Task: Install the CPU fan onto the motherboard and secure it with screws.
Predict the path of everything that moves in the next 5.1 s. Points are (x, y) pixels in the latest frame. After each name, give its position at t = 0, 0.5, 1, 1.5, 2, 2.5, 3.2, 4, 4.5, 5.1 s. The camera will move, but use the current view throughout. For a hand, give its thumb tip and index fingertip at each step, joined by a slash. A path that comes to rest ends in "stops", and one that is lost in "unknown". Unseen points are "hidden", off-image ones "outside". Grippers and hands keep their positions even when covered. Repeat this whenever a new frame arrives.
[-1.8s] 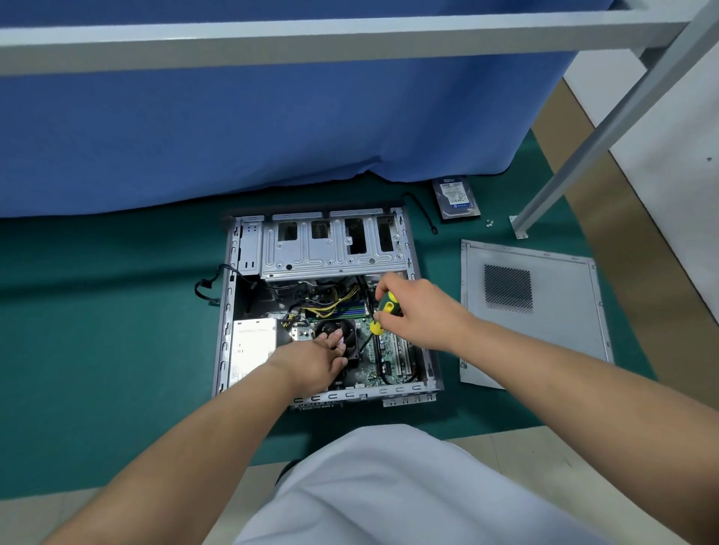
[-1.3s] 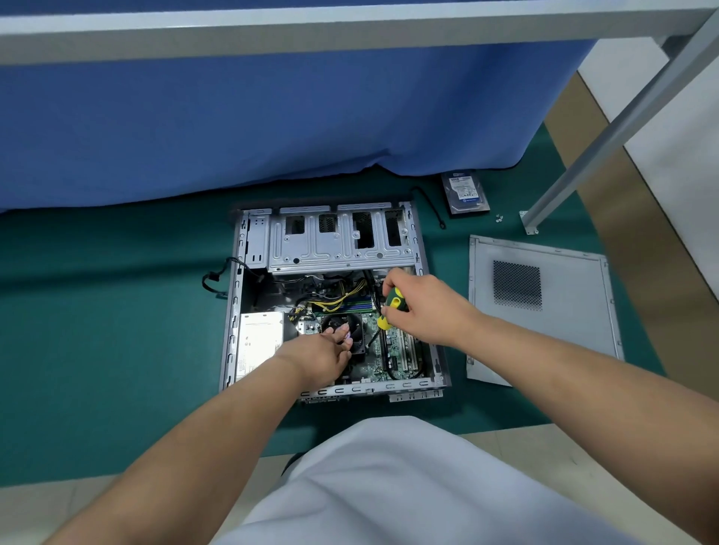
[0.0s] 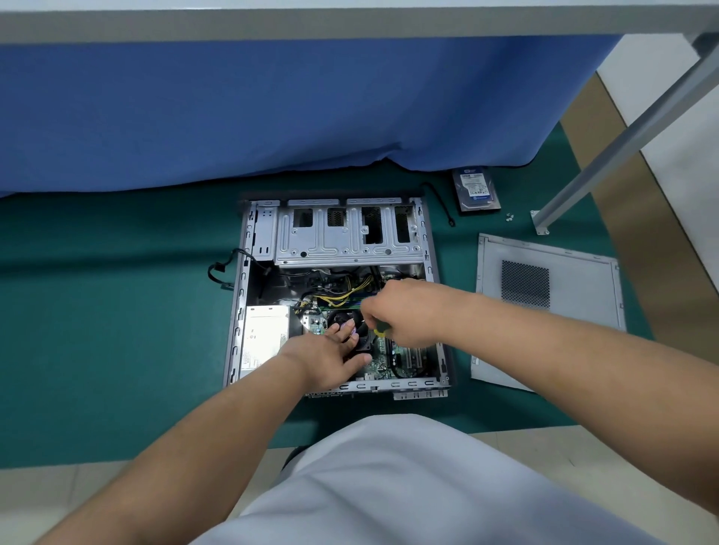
left hand: (368, 359)/(356, 330) (380, 388)/(357, 336) stops
right hand: (384, 324)/(374, 320) (387, 318)/(364, 308) (364, 322)/(389, 309) (361, 294)/(402, 307) (382, 317)/(379, 306) (391, 316)/(365, 304) (389, 317)/(372, 304) (372, 310)/(408, 321) (378, 308)/(381, 300) (374, 309)/(382, 295)

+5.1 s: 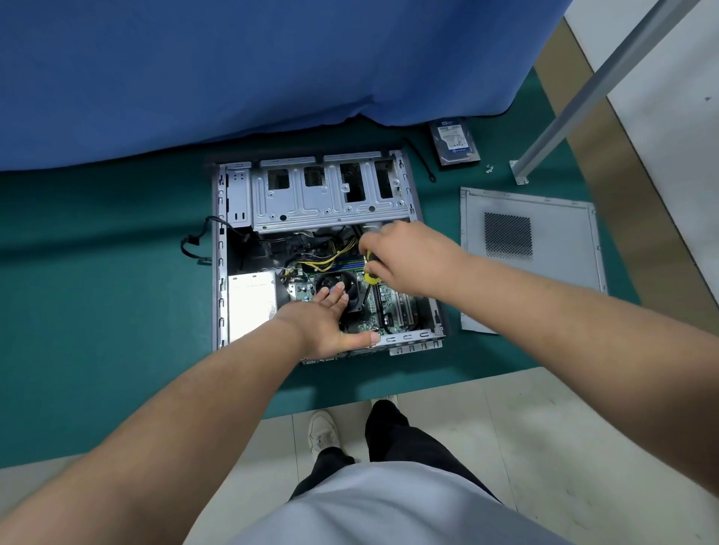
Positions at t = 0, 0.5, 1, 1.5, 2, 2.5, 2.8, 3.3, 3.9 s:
yellow and green screwdriver: (371, 279) (370, 283) (370, 236) (318, 251) (318, 252) (313, 258) (312, 262) (307, 262) (305, 259)
left hand: (377, 339)/(346, 293) (378, 335)/(345, 293) (382, 305)/(350, 290) (387, 310)/(355, 291) (385, 310)/(358, 290) (387, 313)/(357, 303) stops
right hand: (364, 264)/(370, 250) (374, 271)/(366, 248) (372, 222)/(374, 199) (319, 237)/(320, 216) (316, 238)/(317, 218) (314, 247)/(308, 226) (313, 254)/(302, 234) (318, 248)/(294, 244) (314, 242)/(293, 239)

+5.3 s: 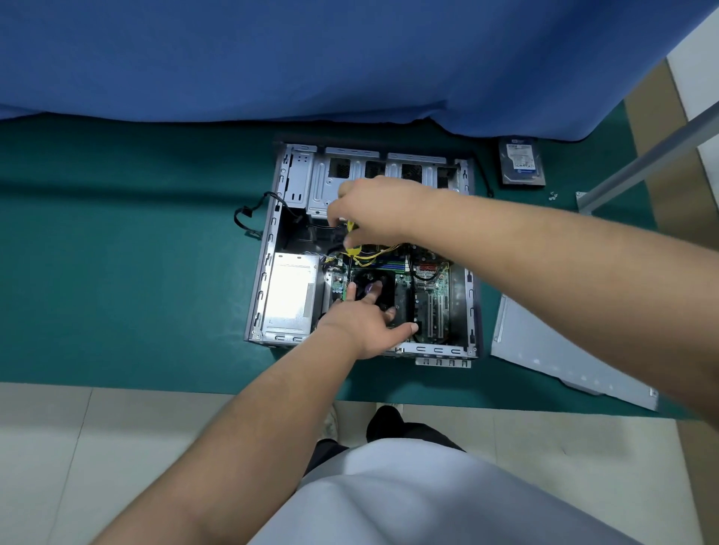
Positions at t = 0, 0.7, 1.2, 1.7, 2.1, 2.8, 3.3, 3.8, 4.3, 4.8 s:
yellow and green screwdriver: (353, 247) (349, 253) (356, 253) (354, 253) (353, 250) (346, 250) (344, 249) (343, 261) (346, 257) (345, 256)
left hand: (414, 326)/(392, 313) (413, 325)/(391, 313) (392, 323)/(393, 314) stops
right hand: (348, 236)/(341, 226) (349, 248)/(336, 233) (334, 240)/(373, 233) (332, 227)/(383, 234) (355, 235)/(340, 221) (337, 234)/(341, 225) (346, 238)/(326, 223) (319, 247)/(335, 232) (320, 228)/(360, 235) (326, 237)/(357, 230)

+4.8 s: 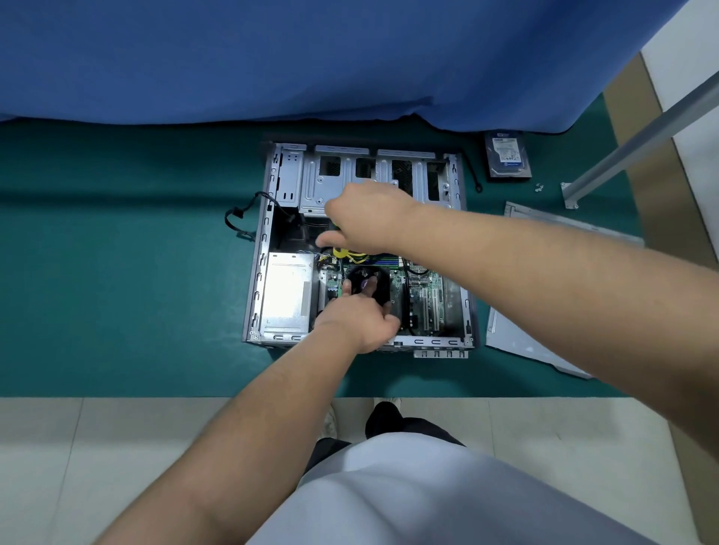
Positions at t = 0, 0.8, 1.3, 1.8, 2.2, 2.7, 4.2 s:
yellow and green screwdriver: (340, 253) (344, 250) (360, 241) (361, 271) (359, 273) (358, 274) (337, 285)
left hand: (388, 318)/(385, 317) (388, 318)/(387, 315) (384, 309)/(383, 296) (302, 292)/(303, 262) stops
right hand: (321, 234)/(351, 227) (318, 226)/(349, 214) (357, 227)/(366, 204) (360, 258)/(366, 238) (357, 261)/(365, 242) (359, 260)/(365, 240) (343, 270)/(326, 258)

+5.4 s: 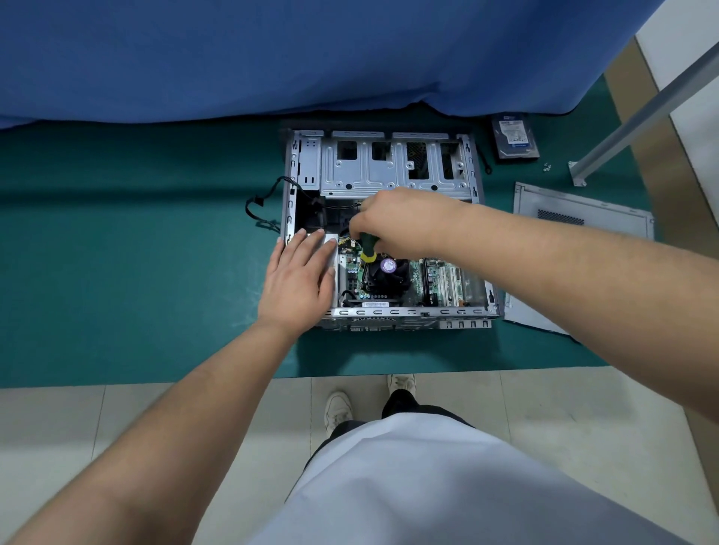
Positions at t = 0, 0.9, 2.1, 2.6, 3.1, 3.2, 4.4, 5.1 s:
yellow and green screwdriver: (368, 255) (370, 250) (360, 255) (362, 256) (360, 252) (360, 252) (362, 263) (411, 214)
left hand: (327, 269)/(329, 242) (335, 256)/(338, 234) (335, 255)/(338, 233) (334, 256)/(338, 235) (335, 256)/(338, 234) (335, 256)/(338, 236) (336, 257)/(340, 234) (368, 221)/(378, 228)
right hand: (371, 244)/(363, 231) (352, 241)/(391, 226) (353, 248)/(380, 232) (374, 242)/(356, 236) (350, 256)/(365, 235) (365, 249)/(353, 237) (346, 241)/(372, 237) (422, 213)/(437, 217)

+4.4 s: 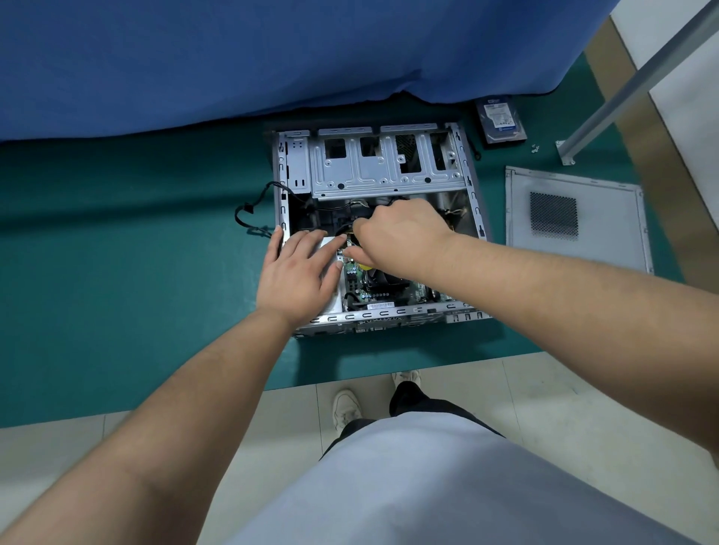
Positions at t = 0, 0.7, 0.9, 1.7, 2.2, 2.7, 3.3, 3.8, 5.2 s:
yellow and green screwdriver: (366, 266) (412, 212) (423, 211) (495, 221) (490, 225) (489, 218) (489, 218) (489, 218) hidden
thin CPU fan power cable: hidden hidden hidden hidden hidden hidden (330, 233) (350, 225) (335, 217)
left hand: (336, 261)/(337, 236) (366, 222)/(377, 228) (400, 191)/(407, 196) (394, 182)/(387, 156) (392, 185)/(388, 160) (313, 212)/(318, 185) (307, 224)/(316, 190) (321, 218)/(322, 214) (329, 215)/(324, 216)
right hand: (347, 245)/(372, 239) (422, 210)/(437, 213) (437, 230)/(443, 225) (496, 239)/(497, 242) (488, 235)/(497, 236) (404, 203)/(397, 201) (331, 234)/(327, 236) (363, 223)/(359, 230) (338, 215)/(334, 214)

